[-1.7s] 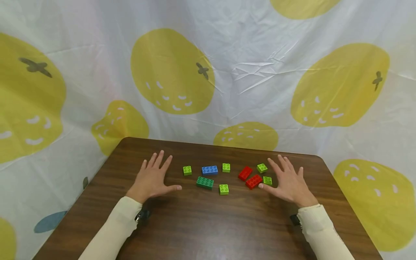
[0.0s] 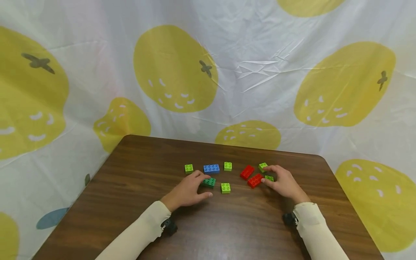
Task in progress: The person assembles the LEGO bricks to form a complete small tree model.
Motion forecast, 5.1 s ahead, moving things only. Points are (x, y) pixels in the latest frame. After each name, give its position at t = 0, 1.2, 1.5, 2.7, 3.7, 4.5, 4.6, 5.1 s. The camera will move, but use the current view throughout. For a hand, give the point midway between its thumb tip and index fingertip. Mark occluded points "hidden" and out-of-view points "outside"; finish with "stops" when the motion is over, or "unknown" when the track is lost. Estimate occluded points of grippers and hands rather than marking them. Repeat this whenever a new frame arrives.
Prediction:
lime green square LEGO brick: (226, 188) (226, 188) (226, 189) (225, 205) (224, 209) stops
lime green square LEGO brick: (269, 179) (267, 179) (267, 179) (245, 188) (228, 203) stops
left hand: (214, 183) (227, 184) (227, 186) (225, 201) stops
right hand: (262, 172) (263, 176) (263, 175) (243, 184) (227, 199) (225, 201) (225, 202) (227, 205)

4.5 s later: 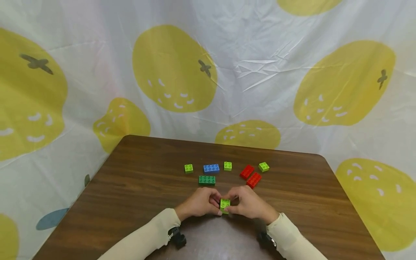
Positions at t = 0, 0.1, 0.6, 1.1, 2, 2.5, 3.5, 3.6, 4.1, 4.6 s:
lime green square LEGO brick: (228, 166) (228, 166) (228, 166) (228, 166) (228, 166) (228, 166) (228, 169) (227, 170) (226, 178) (226, 191)
right hand: (225, 201) (225, 202) (227, 205) (227, 198) (229, 160) (227, 163) (227, 165) (227, 165) (225, 174) (226, 187)

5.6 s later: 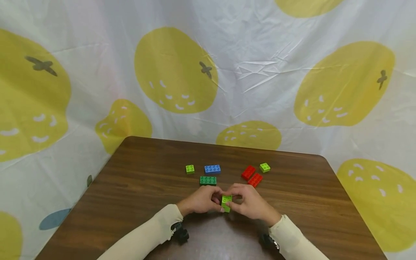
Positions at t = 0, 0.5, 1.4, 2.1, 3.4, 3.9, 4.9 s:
dark green rectangular LEGO brick: (208, 181) (208, 181) hidden (209, 181) (209, 183) (212, 186) (215, 193)
left hand: (226, 201) (226, 201) (221, 185) (216, 176) (215, 180) (219, 184) (223, 191)

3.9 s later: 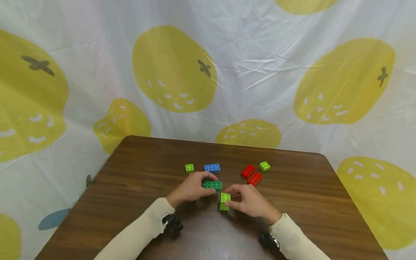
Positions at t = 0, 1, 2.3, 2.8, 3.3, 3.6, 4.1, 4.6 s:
dark green rectangular LEGO brick: (212, 186) (215, 193) stops
red rectangular LEGO brick: (255, 179) (255, 179) (255, 179) (255, 179) (255, 180) (254, 180) (252, 182) (247, 181)
left hand: (219, 183) (223, 190) (223, 193) (223, 191) stops
right hand: (226, 196) (225, 196) (232, 185) (243, 173) (250, 174) (250, 177) (249, 179) (241, 178)

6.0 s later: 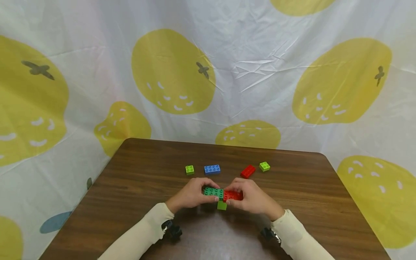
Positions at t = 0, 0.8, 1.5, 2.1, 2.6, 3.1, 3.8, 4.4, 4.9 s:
blue rectangular LEGO brick: (212, 169) (212, 169) (212, 169) (212, 169) (213, 169) (213, 170) (216, 168) (216, 176) (219, 188)
left hand: (221, 190) (221, 191) (220, 184) (217, 167) (217, 166) (216, 168) (220, 167) (220, 175) (224, 185)

